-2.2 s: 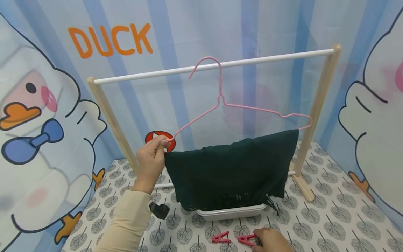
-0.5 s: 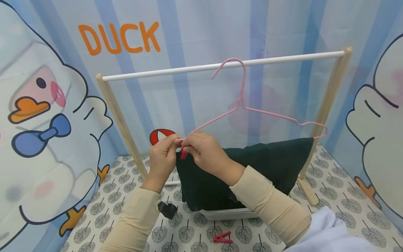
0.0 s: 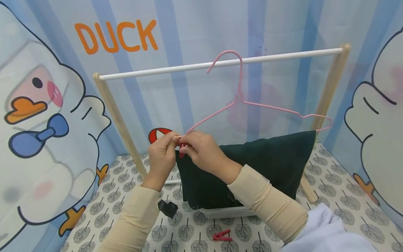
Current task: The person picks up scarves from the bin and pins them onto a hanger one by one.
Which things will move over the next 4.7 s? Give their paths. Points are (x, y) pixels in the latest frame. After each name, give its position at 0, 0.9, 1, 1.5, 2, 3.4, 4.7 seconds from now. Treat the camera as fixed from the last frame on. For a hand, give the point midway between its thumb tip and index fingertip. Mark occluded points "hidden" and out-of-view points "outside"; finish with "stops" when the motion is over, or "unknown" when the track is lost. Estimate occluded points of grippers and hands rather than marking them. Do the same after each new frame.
pink wire hanger: (239, 99) (231, 99) (231, 99) (232, 99) (233, 99) (233, 101) (237, 104)
red clothespin: (222, 237) (222, 237) (222, 237) (222, 236) (221, 236) (231, 226) (305, 137)
right hand: (180, 145) (220, 209) (223, 219) (226, 230) (223, 231) (223, 219) (294, 131)

